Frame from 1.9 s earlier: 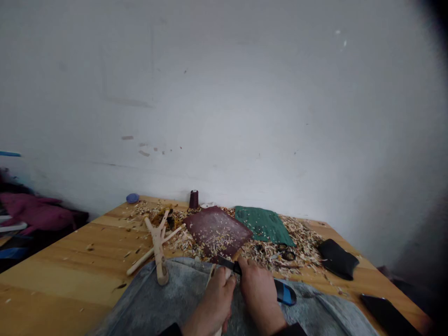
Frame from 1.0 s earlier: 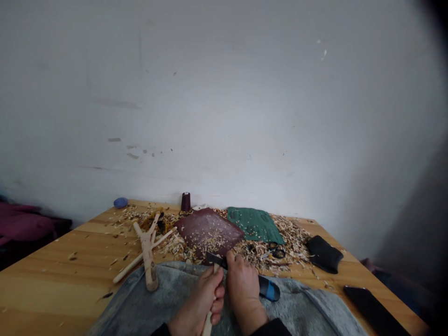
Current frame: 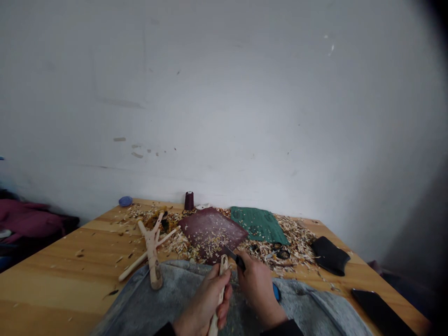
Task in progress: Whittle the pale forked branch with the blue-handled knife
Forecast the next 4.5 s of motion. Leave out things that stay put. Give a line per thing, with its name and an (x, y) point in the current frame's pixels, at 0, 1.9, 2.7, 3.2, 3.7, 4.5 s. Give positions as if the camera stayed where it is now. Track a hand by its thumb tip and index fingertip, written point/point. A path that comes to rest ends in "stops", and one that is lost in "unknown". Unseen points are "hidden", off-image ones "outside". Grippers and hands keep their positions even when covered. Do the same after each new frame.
left hand: (233, 267)/(231, 276) (234, 266)/(226, 289) (234, 271)/(225, 293) (234, 269)/(226, 288) unknown
right hand: (244, 265)/(236, 257) (241, 269)/(232, 264) (238, 272)/(229, 270) (240, 271)/(231, 268) (240, 270)/(232, 267) (240, 274)/(231, 269)

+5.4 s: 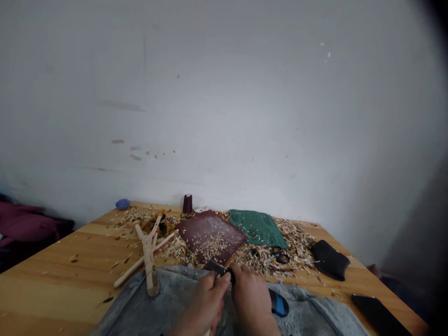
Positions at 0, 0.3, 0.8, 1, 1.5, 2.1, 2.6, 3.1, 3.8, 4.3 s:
left hand: (233, 272)/(223, 289) (231, 284)/(228, 288) (235, 285)/(226, 295) (236, 282)/(228, 293) (231, 272)/(226, 289) (230, 281)/(224, 298) (227, 277)/(222, 297) (230, 280)/(226, 297) (231, 280)/(225, 300) (231, 276)/(225, 298)
right hand: (241, 277)/(232, 271) (239, 278)/(230, 272) (235, 282)/(228, 280) (235, 282)/(228, 280) (240, 276)/(230, 268) (235, 283)/(227, 283) (239, 281)/(230, 279) (237, 283)/(228, 281) (240, 283)/(231, 279) (241, 280)/(232, 271)

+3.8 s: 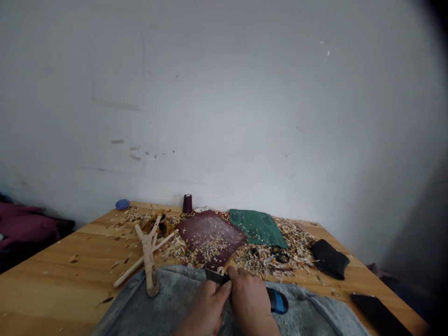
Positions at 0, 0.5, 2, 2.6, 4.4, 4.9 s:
left hand: (230, 280)/(225, 300) (231, 276)/(224, 298) (235, 289)/(228, 291) (232, 284)/(228, 296) unknown

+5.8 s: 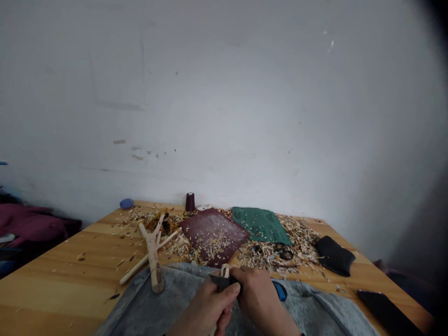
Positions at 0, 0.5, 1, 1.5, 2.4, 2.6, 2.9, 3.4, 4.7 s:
blue-handled knife: (249, 286) (249, 285) (251, 276) (248, 285) (251, 282) (254, 276) (244, 276) (252, 271) (254, 285)
pale forked branch with partly peeled bark: (217, 311) (217, 311) (216, 311) (215, 310) (216, 314) (217, 309) (218, 312) (213, 308) (205, 319)
left hand: (240, 282)/(230, 307) (238, 276)/(229, 291) unknown
right hand: (238, 286)/(231, 286) (242, 280)/(233, 276) (246, 274)/(235, 265) (238, 281)/(231, 281) (245, 276)/(236, 268) (248, 268)/(240, 261) (233, 267)/(231, 269) (248, 267)/(242, 258) (245, 280)/(238, 279)

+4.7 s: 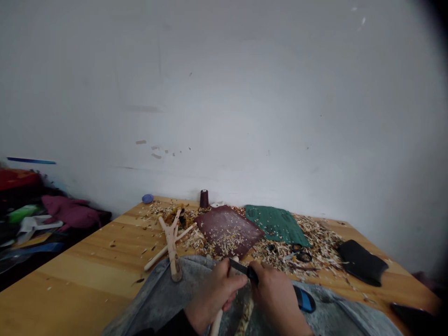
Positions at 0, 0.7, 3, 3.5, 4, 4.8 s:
left hand: (246, 276)/(241, 273) (251, 272)/(245, 273) (249, 277)/(245, 281) (248, 278)/(249, 278) (245, 273)/(243, 284) (249, 278)/(247, 277)

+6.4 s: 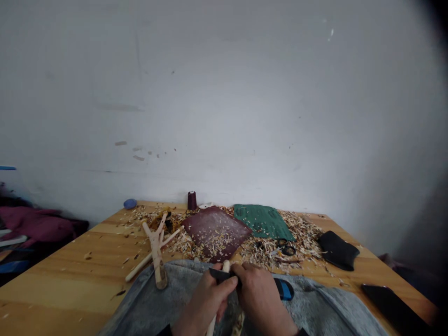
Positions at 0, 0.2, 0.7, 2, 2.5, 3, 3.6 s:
right hand: (241, 279)/(234, 278) (243, 275)/(235, 275) (243, 275)/(235, 274) (242, 273)/(234, 275) (245, 275)/(236, 270) (246, 275)/(237, 268) (245, 277)/(234, 271)

